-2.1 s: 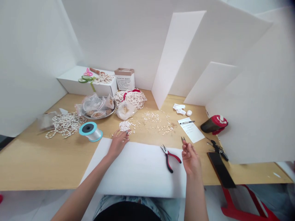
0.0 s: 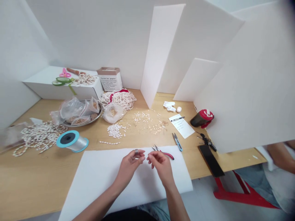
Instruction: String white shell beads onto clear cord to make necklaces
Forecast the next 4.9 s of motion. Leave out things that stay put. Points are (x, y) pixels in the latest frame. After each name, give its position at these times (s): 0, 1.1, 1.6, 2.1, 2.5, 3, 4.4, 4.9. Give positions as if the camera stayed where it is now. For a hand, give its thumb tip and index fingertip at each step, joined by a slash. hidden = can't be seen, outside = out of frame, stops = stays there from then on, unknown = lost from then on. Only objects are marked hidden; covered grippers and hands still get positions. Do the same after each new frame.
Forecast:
clear beading cord: (147, 158) (151, 162) (171, 155) (170, 145) (159, 139) (146, 139) (137, 119) (127, 114)
left hand: (143, 157)/(143, 153) (131, 160)/(135, 157) (124, 128)/(124, 127) (127, 126)/(128, 126) (129, 128)/(130, 128) (127, 127)/(128, 127) (131, 115)/(132, 113) (125, 112)/(126, 112)
right hand: (150, 155)/(149, 155) (154, 158)/(154, 160) (173, 151)/(173, 152) (171, 144)/(172, 144) (160, 136)/(161, 138) (147, 138)/(148, 140) (139, 118)/(139, 120) (129, 113)/(128, 114)

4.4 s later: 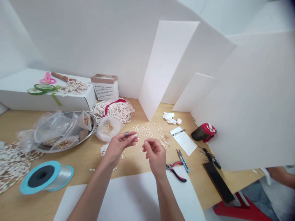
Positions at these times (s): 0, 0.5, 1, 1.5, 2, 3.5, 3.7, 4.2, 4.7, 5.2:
clear beading cord: (143, 143) (130, 135) (134, 136) (134, 135) (136, 142) (151, 171) (151, 170) (145, 146) (142, 143) (140, 143)
left hand: (135, 136)/(135, 133) (127, 132)/(128, 132) (130, 133)/(131, 132) (129, 133)/(131, 133) (130, 138)/(129, 136) (129, 146)/(130, 148) (130, 147)/(130, 149) (137, 137)/(135, 137) (134, 138)/(129, 132) (138, 142)/(131, 134)
right hand: (146, 142)/(145, 143) (133, 135)/(131, 135) (136, 138)/(135, 138) (136, 136)/(135, 137) (139, 140)/(139, 143) (155, 168)/(156, 174) (155, 167)/(156, 172) (148, 146)/(147, 149) (145, 145)/(143, 147) (143, 146)/(142, 148)

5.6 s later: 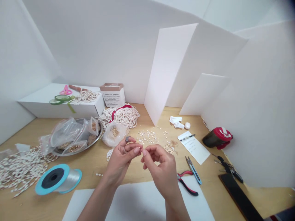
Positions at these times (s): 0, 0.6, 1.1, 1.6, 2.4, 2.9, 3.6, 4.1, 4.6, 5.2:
clear beading cord: (142, 149) (143, 150) (143, 149) (143, 150) (140, 153) (132, 160) (114, 173) (127, 165) (153, 173) (162, 169)
left hand: (139, 149)/(133, 141) (140, 148)/(133, 140) (141, 147)/(134, 141) (141, 147)/(134, 140) (140, 157)/(140, 148) (129, 155)/(137, 149) (77, 190)/(80, 187) (118, 170)/(122, 162) (122, 147)/(122, 147) (127, 151)/(127, 153)
right hand: (144, 152)/(143, 155) (144, 151)/(144, 153) (144, 152)/(144, 154) (144, 151)/(143, 154) (143, 152)/(141, 157) (136, 162)/(136, 164) (128, 177)/(125, 176) (132, 171)/(129, 166) (155, 174)/(155, 176) (164, 170)/(164, 171)

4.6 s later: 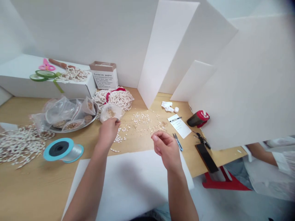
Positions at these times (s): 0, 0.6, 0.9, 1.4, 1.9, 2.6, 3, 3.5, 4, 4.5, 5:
clear beading cord: (152, 136) (158, 136) (151, 128) (144, 122) (146, 125) (144, 124) (145, 124) (145, 124) (145, 124) (145, 124) (140, 123)
white shell bead: hidden hidden hidden (135, 122) (140, 122) (141, 123) (141, 123) (142, 123) (142, 124) (142, 124) (139, 122)
left hand: (121, 124)/(120, 125) (124, 129)/(124, 131) (131, 121)/(130, 122) (135, 122)/(134, 121) (140, 121)/(141, 122) (141, 123)/(141, 122) (141, 123)/(142, 122) (142, 123)/(142, 122) (144, 125)/(140, 118) (143, 125)/(138, 116) (138, 125)/(140, 115)
right hand: (153, 137)/(153, 139) (159, 136)/(158, 137) (153, 127)/(153, 129) (146, 123)/(146, 123) (148, 126)/(147, 125) (147, 126)/(146, 125) (148, 125)/(147, 125) (148, 126)/(147, 127) (148, 125)/(147, 127) (147, 123)/(145, 126) (142, 123)/(140, 123)

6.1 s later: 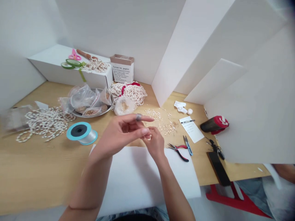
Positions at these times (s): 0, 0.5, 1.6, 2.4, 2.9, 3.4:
clear beading cord: (148, 133) (139, 139) (154, 127) (161, 119) stops
left hand: (146, 131)/(151, 119) (139, 139)/(142, 125) (153, 127)/(151, 116) (136, 123)/(138, 124) stops
right hand: (144, 134)/(143, 133) (136, 140)/(134, 141) (158, 130)/(155, 129) (164, 119)/(162, 121) stops

